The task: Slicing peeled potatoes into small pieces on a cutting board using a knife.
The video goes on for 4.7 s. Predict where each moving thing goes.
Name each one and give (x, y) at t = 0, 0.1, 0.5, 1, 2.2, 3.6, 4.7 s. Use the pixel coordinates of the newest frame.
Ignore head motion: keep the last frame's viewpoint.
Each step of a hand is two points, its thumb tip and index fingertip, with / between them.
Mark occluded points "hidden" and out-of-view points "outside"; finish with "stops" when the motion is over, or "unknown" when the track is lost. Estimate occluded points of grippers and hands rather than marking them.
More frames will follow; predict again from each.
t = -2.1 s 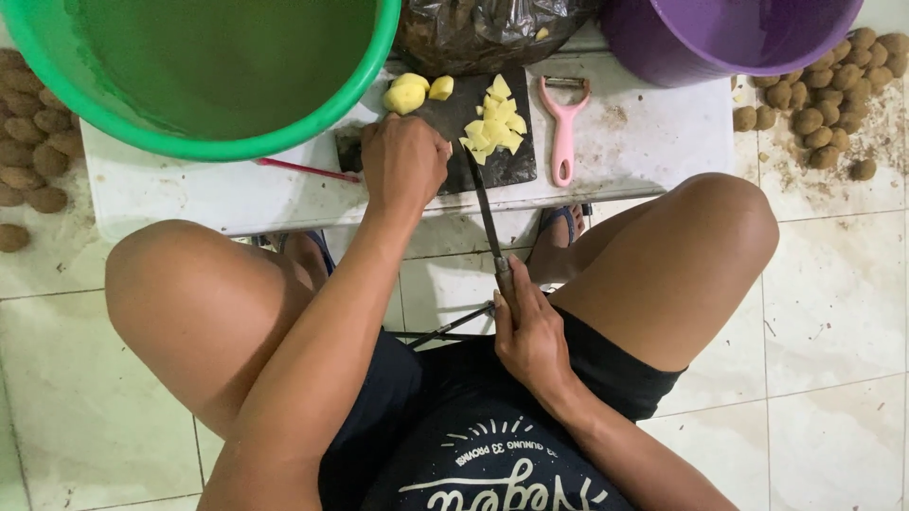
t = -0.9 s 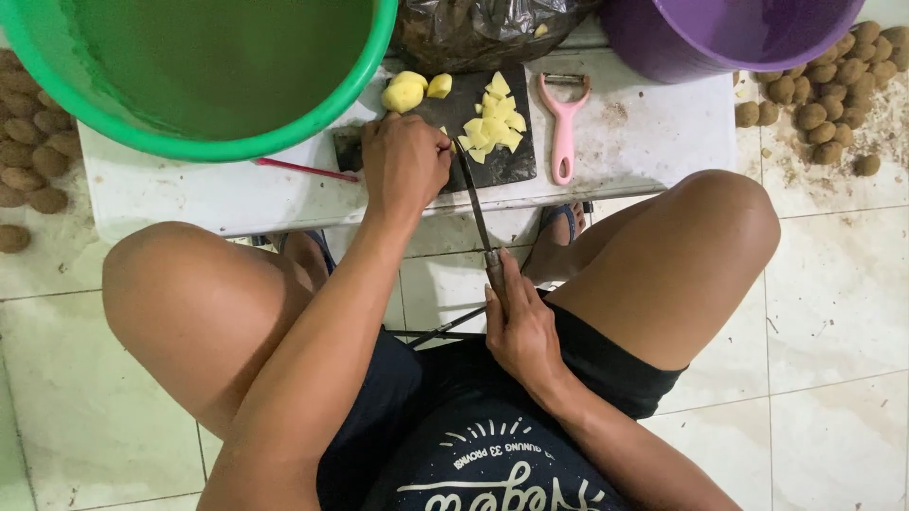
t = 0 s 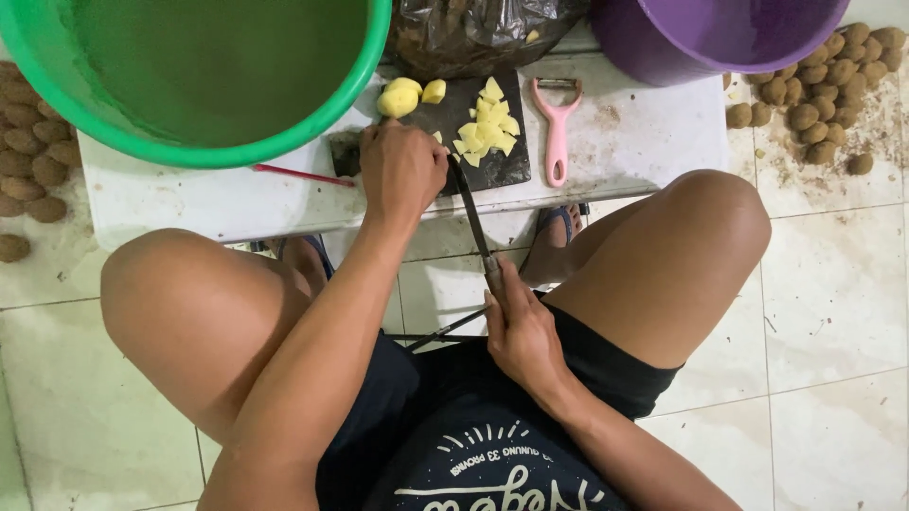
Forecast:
long kitchen knife: (480, 238) (484, 241) (466, 228) (485, 211) (537, 203) (506, 209) (495, 210)
peeled potato chunk: (435, 91) (435, 91) (435, 91) (435, 91) (435, 89) (440, 138) (441, 134)
left hand: (443, 151)/(429, 166) (439, 148)/(432, 171) (417, 133)/(425, 146) (413, 131)/(422, 144) (461, 160)/(490, 115) (437, 152)/(441, 138) (441, 140)/(437, 127)
right hand: (487, 298)/(501, 256) (495, 300)/(507, 256) (482, 288)/(488, 245) (496, 269)/(503, 223) (571, 275)/(566, 238) (519, 266)/(528, 226) (505, 266)/(517, 224)

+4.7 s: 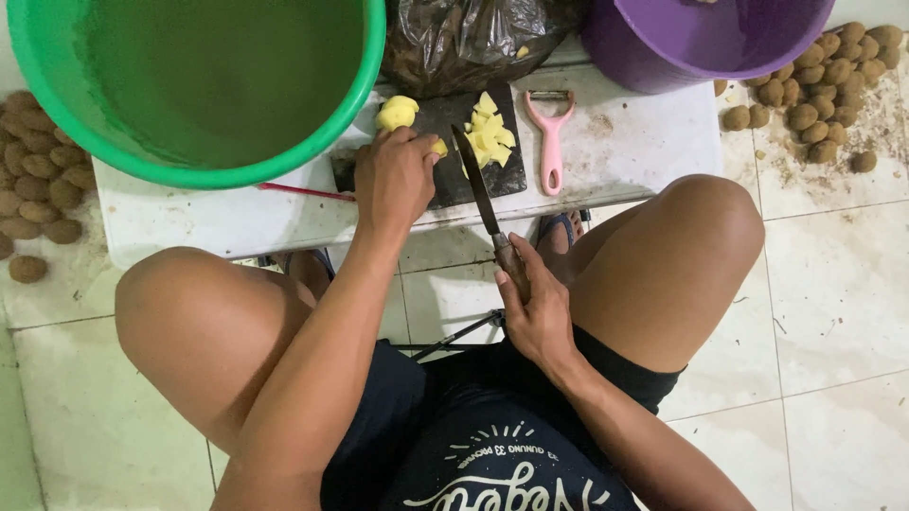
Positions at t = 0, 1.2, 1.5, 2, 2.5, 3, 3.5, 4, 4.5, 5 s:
long kitchen knife: (490, 220) (471, 215) (464, 204) (477, 232) (476, 225) (473, 226) (467, 224) (482, 229) (474, 229) (467, 224)
left hand: (437, 154)/(433, 141) (440, 147)/(427, 172) (445, 146)/(430, 168) (438, 162)/(437, 175) (430, 152)/(427, 179) (428, 152)/(418, 184) (434, 153)/(437, 170) (432, 153)/(434, 172) (430, 157)/(439, 161) (429, 155)/(429, 178)
right hand: (502, 275)/(513, 233) (480, 278)/(490, 235) (476, 263)/(485, 222) (488, 287)/(500, 247) (490, 287)/(502, 245) (485, 286)/(495, 246) (472, 279)/(483, 237) (492, 291)/(505, 252) (485, 290)/(498, 250) (476, 278)/(487, 236)

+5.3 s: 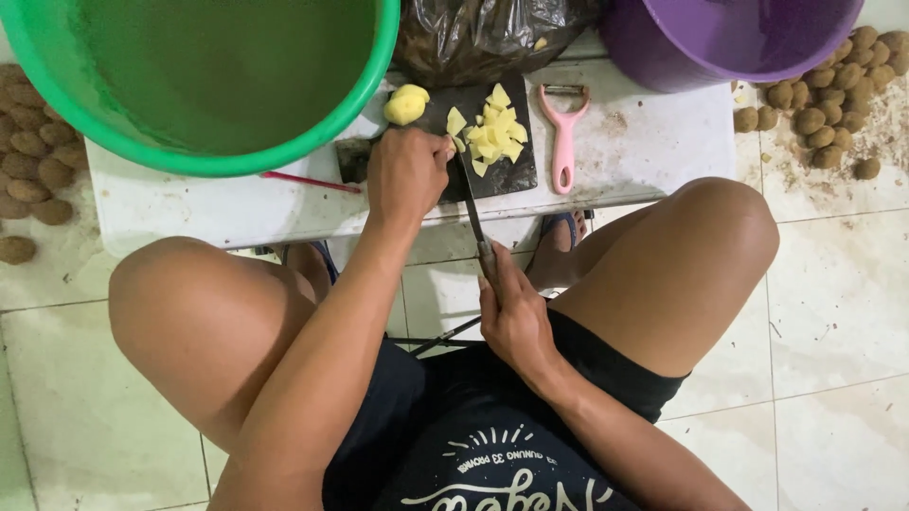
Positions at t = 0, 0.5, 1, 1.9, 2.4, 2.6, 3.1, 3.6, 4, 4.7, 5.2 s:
long kitchen knife: (476, 227) (492, 236) (483, 229) (476, 229) (496, 227) (513, 219) (494, 221) (482, 213) (482, 213) (470, 209) (485, 220)
left hand: (442, 146)/(447, 162) (440, 152)/(447, 149) (437, 154)/(446, 147) (437, 149)/(445, 161) (441, 158)/(449, 145) (443, 160)/(452, 141) (436, 165)/(437, 146) (439, 154)/(443, 149) (441, 153)/(446, 153) (440, 142)/(448, 150) (436, 150)/(444, 150)
right hand: (480, 281)/(492, 242) (500, 297)/(514, 255) (494, 291)/(506, 250) (490, 288)/(499, 246) (506, 286)/(519, 243) (520, 281)/(533, 238) (504, 280)/(517, 235) (495, 274)/(505, 229) (492, 275)/(506, 230) (469, 268)/(480, 223) (493, 283)/(506, 239)

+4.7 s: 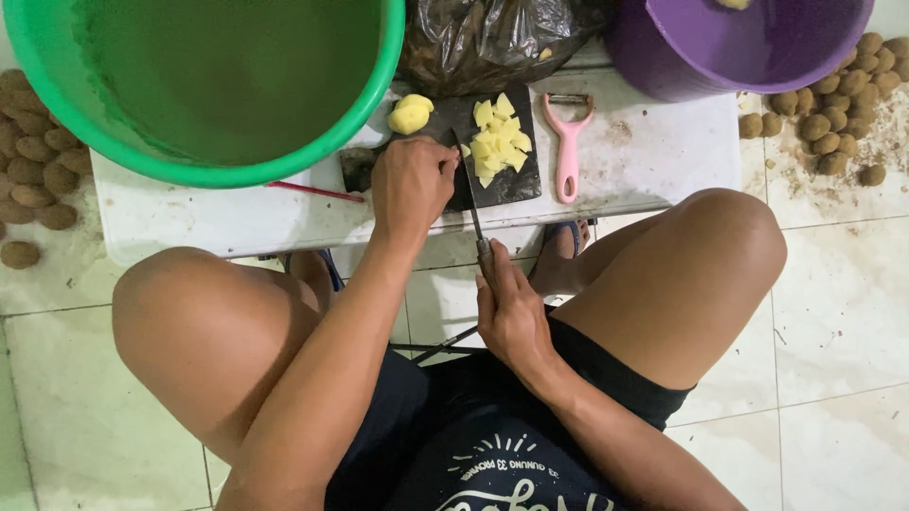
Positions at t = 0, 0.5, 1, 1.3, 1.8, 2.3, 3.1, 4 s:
long kitchen knife: (476, 220) (491, 231) (481, 230) (476, 224) (495, 245) (539, 228) (492, 228) (475, 227)
left hand: (446, 153)/(453, 160) (441, 160)/(450, 160) (443, 160)/(447, 160) (444, 159)/(450, 161) (440, 164)/(443, 178) (472, 179)/(499, 164) (450, 167)/(452, 160) (442, 161)/(445, 155)
right hand: (474, 278)/(486, 234) (498, 294)/(512, 250) (484, 291)/(497, 245) (480, 284)/(491, 241) (507, 298)/(518, 256) (558, 292)/(560, 250) (502, 288)/(515, 240) (477, 290)/(489, 244)

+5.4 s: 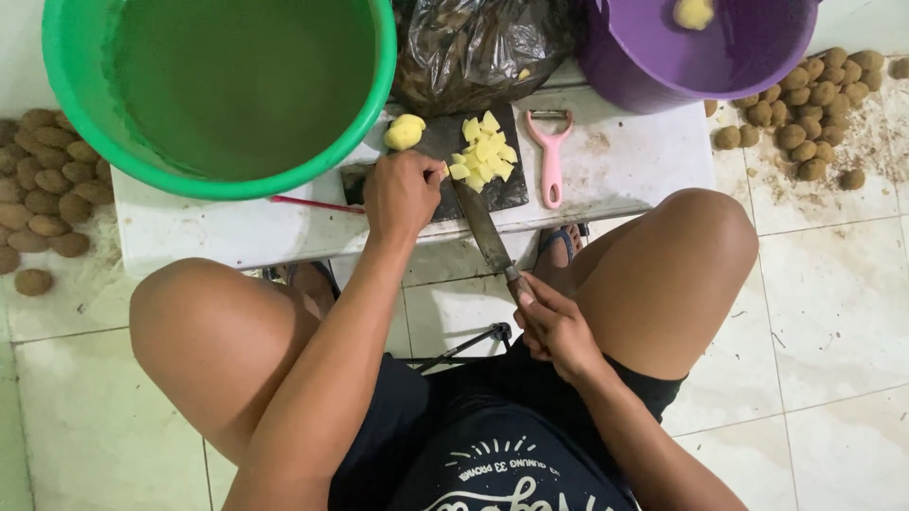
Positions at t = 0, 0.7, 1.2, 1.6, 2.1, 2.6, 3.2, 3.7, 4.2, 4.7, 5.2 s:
long kitchen knife: (497, 255) (470, 229) (463, 230) (464, 235) (482, 247) (525, 228) (503, 229) (466, 228) (464, 229) (464, 234) (491, 239)
left hand: (435, 176)/(440, 169) (432, 173)/(434, 168) (430, 174)/(436, 172) (430, 175)/(437, 170) (430, 172)/(441, 165) (477, 193)/(486, 167) (424, 183)/(434, 177) (429, 176)/(432, 187) (432, 170)/(427, 188) (427, 167)/(420, 198) (428, 179)/(437, 181)
right hand: (521, 292)/(518, 270) (483, 287)/(492, 240) (470, 291)/(480, 249) (471, 291)/(482, 253) (501, 302)/(503, 261) (557, 285)/(547, 247) (510, 292)/(527, 245) (473, 289)/(486, 239) (471, 290)/(483, 243) (467, 291)/(479, 243) (508, 304)/(519, 258)

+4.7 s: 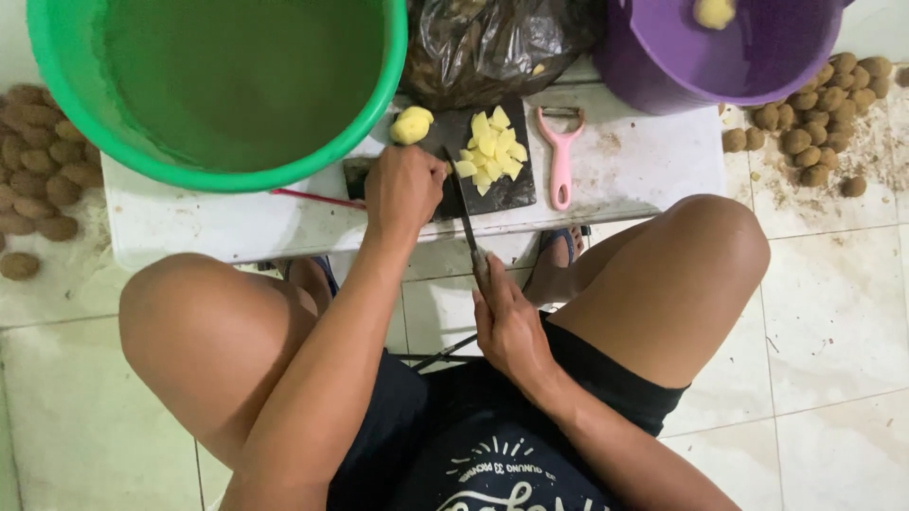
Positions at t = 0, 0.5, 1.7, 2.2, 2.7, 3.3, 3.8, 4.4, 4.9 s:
long kitchen knife: (470, 236) (498, 241) (509, 233) (473, 229) (470, 230) (470, 237) (489, 245) (474, 239) (469, 239)
left hand: (433, 165)/(425, 197) (434, 177)/(443, 179) (427, 180)/(433, 168) (433, 170)/(436, 192) (431, 166)/(434, 186) (436, 173)/(443, 166) stops
right hand: (471, 294)/(485, 246) (513, 309)/(526, 262) (514, 300)/(532, 251) (485, 291)/(495, 244) (479, 293)/(488, 249) (472, 298)/(480, 252) (500, 311)/(513, 265) (485, 304)/(494, 258) (474, 297)/(480, 253)

